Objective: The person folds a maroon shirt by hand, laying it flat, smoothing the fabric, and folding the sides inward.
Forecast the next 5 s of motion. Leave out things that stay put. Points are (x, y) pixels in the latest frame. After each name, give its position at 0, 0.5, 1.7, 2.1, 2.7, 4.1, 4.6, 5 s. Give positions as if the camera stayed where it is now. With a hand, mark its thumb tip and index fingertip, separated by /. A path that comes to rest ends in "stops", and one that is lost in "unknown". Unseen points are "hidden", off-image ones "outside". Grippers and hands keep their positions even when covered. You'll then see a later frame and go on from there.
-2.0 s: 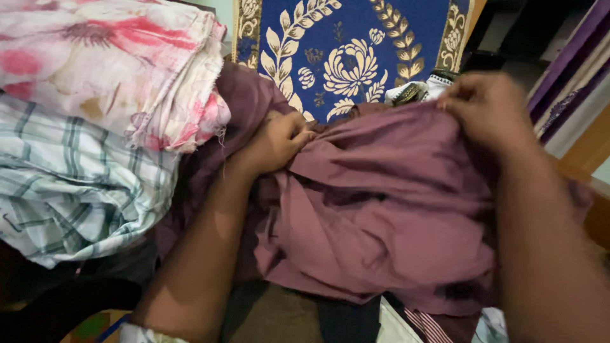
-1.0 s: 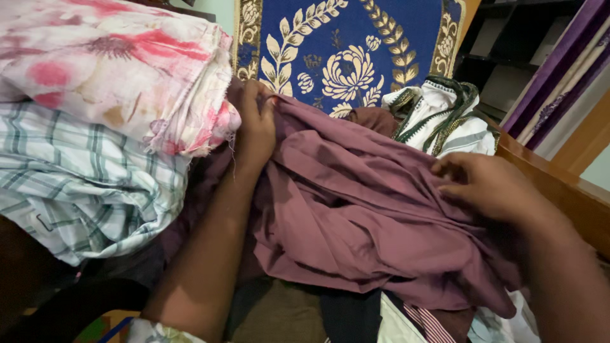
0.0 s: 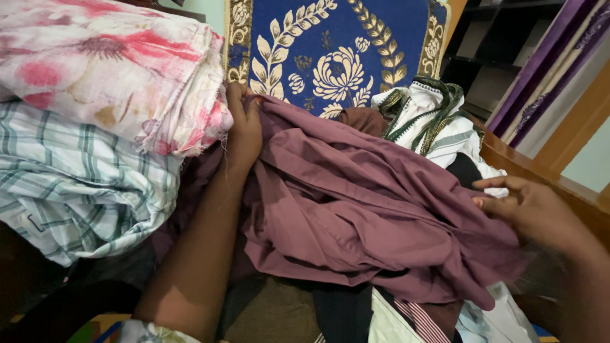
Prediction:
maroon shirt: (348, 200) (350, 201) (376, 182) (375, 181) (359, 183) (385, 159) (360, 181) (349, 186)
left hand: (257, 101)/(251, 95) (259, 98)/(253, 95) (290, 99)/(277, 81) (295, 125)/(279, 90) (274, 119)/(268, 93) (287, 97)/(280, 81) (303, 131)/(286, 97) (297, 141)/(285, 99)
right hand: (480, 204)/(478, 189) (490, 195)/(478, 183) (560, 112)/(548, 121) (547, 110)/(543, 105) (527, 131)/(541, 121) (569, 82)/(591, 47) (480, 141)/(501, 116) (456, 151)/(471, 116)

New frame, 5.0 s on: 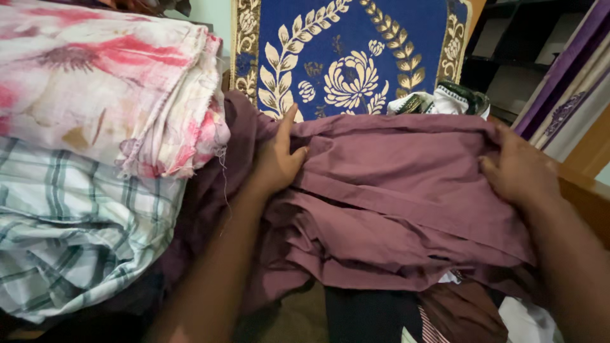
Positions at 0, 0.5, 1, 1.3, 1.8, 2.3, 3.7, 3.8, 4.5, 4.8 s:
maroon shirt: (362, 200) (355, 202) (359, 204) (365, 200) (357, 200) (358, 197) (368, 210) (360, 209) (380, 208) (372, 197)
left hand: (305, 152)/(291, 107) (315, 152)/(313, 131) (350, 143)/(353, 130) (359, 198)/(366, 159) (341, 167)/(338, 151) (341, 162)/(335, 151) (344, 206)/(342, 214) (341, 164)/(342, 178) (342, 244)/(358, 228) (381, 236)/(365, 247)
right hand: (482, 159)/(498, 120) (379, 253)/(376, 253) (412, 206)/(414, 194) (424, 173)/(425, 164) (386, 276)/(376, 227) (431, 192)/(424, 180) (563, 224)/(559, 219) (562, 216)/(541, 223) (497, 222)/(505, 197) (480, 270)/(472, 246)

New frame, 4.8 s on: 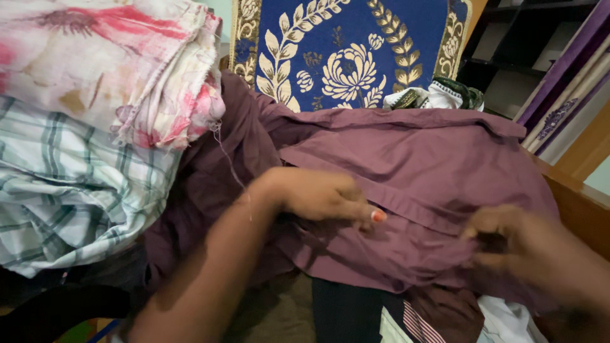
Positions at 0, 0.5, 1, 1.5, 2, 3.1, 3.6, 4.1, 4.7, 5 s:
maroon shirt: (367, 186) (354, 180) (350, 189) (362, 193) (369, 186) (357, 190) (356, 189) (355, 189) (367, 198) (381, 205)
left hand: (373, 222)/(357, 232) (360, 267)/(372, 249) (352, 293)/(367, 281) (346, 183)/(343, 169) (369, 224)/(363, 193) (365, 163)/(349, 170) (354, 152)/(349, 158) (355, 156)/(343, 163) (375, 179)/(372, 168) (393, 175)/(380, 186)
right hand: (465, 261)/(459, 238) (439, 263)/(421, 231) (439, 223)/(436, 177) (439, 220)/(427, 189) (436, 217)/(442, 191) (487, 211)/(496, 193) (516, 220)/(525, 211) (507, 184)/(523, 192) (597, 188)/(605, 166) outside

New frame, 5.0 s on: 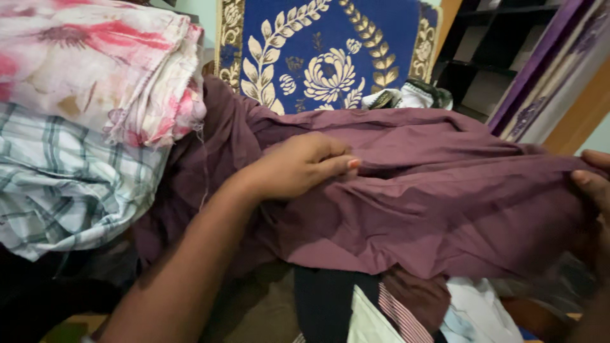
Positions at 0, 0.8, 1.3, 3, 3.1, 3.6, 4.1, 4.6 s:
maroon shirt: (353, 195) (364, 202) (367, 204) (358, 209) (359, 203) (342, 185) (338, 185) (338, 190)
left hand: (355, 165)/(347, 177) (301, 224)/(303, 202) (328, 202)/(301, 193) (306, 167)/(302, 165) (302, 159)/(298, 150) (295, 115)/(292, 113) (293, 120)/(287, 120) (291, 128)/(290, 122)
right hand: (579, 181)/(589, 164) outside outside unknown

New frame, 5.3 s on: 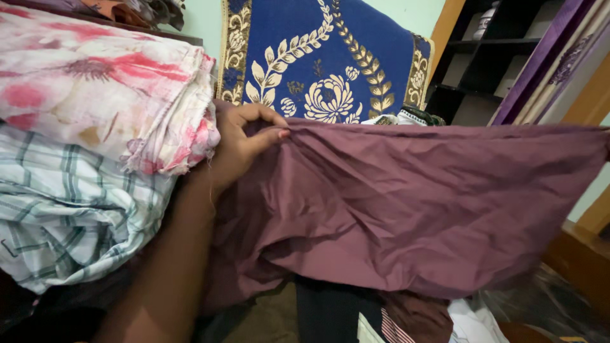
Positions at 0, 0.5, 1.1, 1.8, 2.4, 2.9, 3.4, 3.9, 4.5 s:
maroon shirt: (362, 205) (358, 209) (361, 199) (356, 184) (367, 210) (367, 210) (364, 217) (362, 210) (371, 187)
left hand: (284, 136)/(282, 130) (277, 131)/(286, 124) (407, 257)/(413, 246) (398, 220)/(405, 210) (352, 170)/(346, 157) (340, 150)/(329, 150) (314, 151)/(315, 138) (322, 148)/(311, 131) (293, 116)/(293, 117)
right hand: (561, 140)/(561, 143) (558, 137)/(561, 137) (586, 126)/(576, 131) (573, 126)/(567, 131) (570, 130)/(566, 132) (565, 134)/(562, 136) (548, 140)/(548, 140) (546, 134)/(542, 136) (539, 134)/(537, 135)

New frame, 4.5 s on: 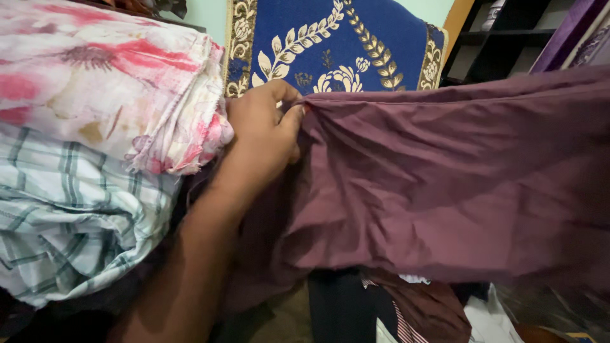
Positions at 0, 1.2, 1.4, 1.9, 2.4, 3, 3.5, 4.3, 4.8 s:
maroon shirt: (381, 186) (372, 225) (319, 219) (364, 232) (356, 229) (348, 229) (365, 233) (350, 226) (346, 222)
left hand: (300, 109)/(300, 110) (346, 184)/(343, 168) (384, 235)/(373, 182) (353, 223)/(327, 172) (341, 203)/(317, 163) (332, 196)/(328, 167) (343, 178)/(332, 145) (298, 151)/(298, 151) (287, 147)/(290, 148)
right hand: (561, 131)/(558, 132) (468, 175)/(478, 159) (402, 208)/(397, 178) (399, 215)/(415, 179) (486, 211)/(496, 197) (485, 188)/(484, 168) (531, 186)/(535, 181) (498, 166)/(512, 171) (485, 169)/(488, 157)

